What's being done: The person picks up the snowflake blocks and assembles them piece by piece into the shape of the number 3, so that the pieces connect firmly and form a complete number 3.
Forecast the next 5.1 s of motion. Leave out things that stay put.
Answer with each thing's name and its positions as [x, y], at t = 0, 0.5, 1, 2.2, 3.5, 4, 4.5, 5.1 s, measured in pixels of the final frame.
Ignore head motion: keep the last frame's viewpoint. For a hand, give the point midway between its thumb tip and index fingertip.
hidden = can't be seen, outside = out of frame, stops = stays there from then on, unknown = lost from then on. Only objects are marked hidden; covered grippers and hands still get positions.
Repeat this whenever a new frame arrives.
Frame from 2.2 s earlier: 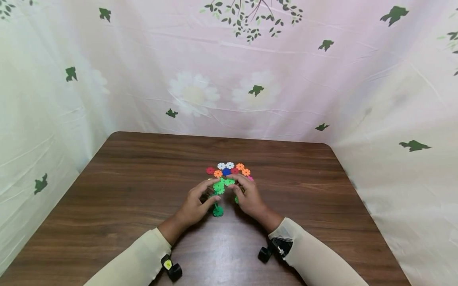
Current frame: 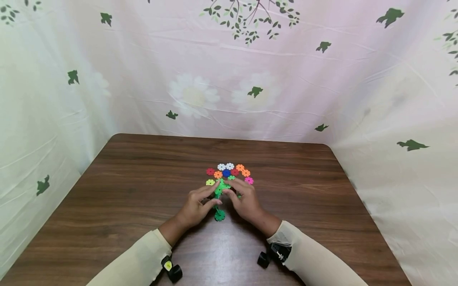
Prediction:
green snowflake block chain: [219, 203] [209, 195] [206, 195] [203, 193] [213, 191] [216, 192] stops
light green snowflake block: [225, 187] [216, 181] [214, 180] [208, 180] [213, 181] [218, 185] [220, 187] [221, 189]
light green snowflake block: [236, 200] [236, 200] hidden [239, 198] [231, 180] [231, 180] [229, 182] [228, 184]
left hand: [223, 193] [216, 185] [211, 184] [210, 181] [216, 183] [220, 188] [222, 190] [224, 192]
right hand: [225, 188] [231, 186] [230, 193] [239, 201] [234, 184] [235, 184] [232, 186] [231, 188]

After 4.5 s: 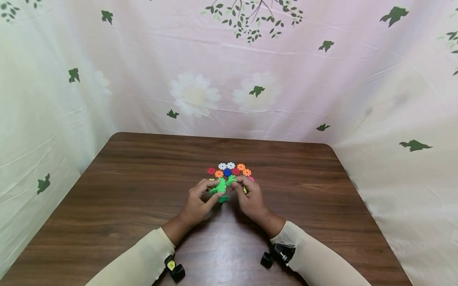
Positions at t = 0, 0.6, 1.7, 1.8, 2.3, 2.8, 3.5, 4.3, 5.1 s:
green snowflake block chain: [219, 192] [220, 193] [219, 194] [219, 194] [218, 195] [216, 193] [209, 188] stops
light green snowflake block: [230, 182] [230, 183] [230, 187] [230, 187] [230, 188] [229, 185] [215, 178] stops
left hand: [223, 190] [225, 191] [226, 192] [226, 193] [227, 194] [225, 190] [214, 181] stops

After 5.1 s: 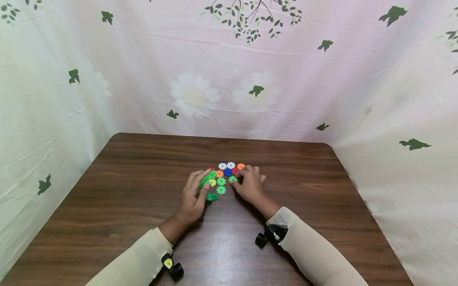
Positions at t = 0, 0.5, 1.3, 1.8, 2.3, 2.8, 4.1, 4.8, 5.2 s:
light green snowflake block: [233, 179] [232, 181] [226, 176] [225, 176] [225, 178] [224, 179] [216, 177] [211, 176] [209, 175]
right hand: [236, 182] [233, 181] [226, 179] [225, 178] [224, 179] [224, 181] [223, 182] [223, 187] [222, 190]

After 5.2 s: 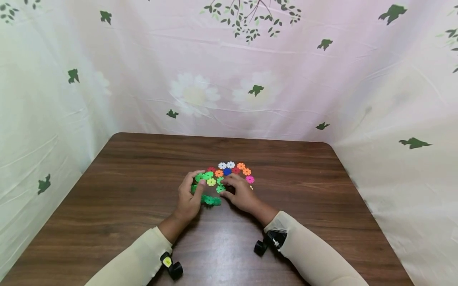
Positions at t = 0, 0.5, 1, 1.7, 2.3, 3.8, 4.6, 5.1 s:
light green snowflake block: [220, 189] [220, 189] [220, 189] [221, 188] [221, 191] [223, 177] stops
right hand: [222, 190] [222, 193] [223, 194] [223, 192] [223, 193] [224, 177] stops

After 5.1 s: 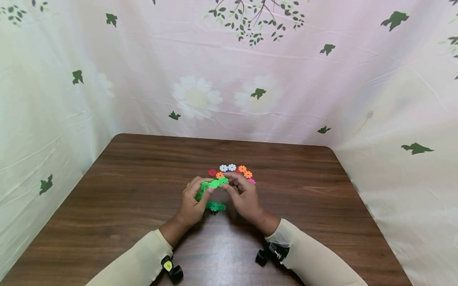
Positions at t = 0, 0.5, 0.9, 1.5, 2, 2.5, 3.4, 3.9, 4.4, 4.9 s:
light green snowflake block: [223, 182] [223, 183] [222, 183] [215, 179] stops
left hand: [216, 186] [217, 187] [219, 188] [213, 183] [213, 182] [210, 178] [213, 181] stops

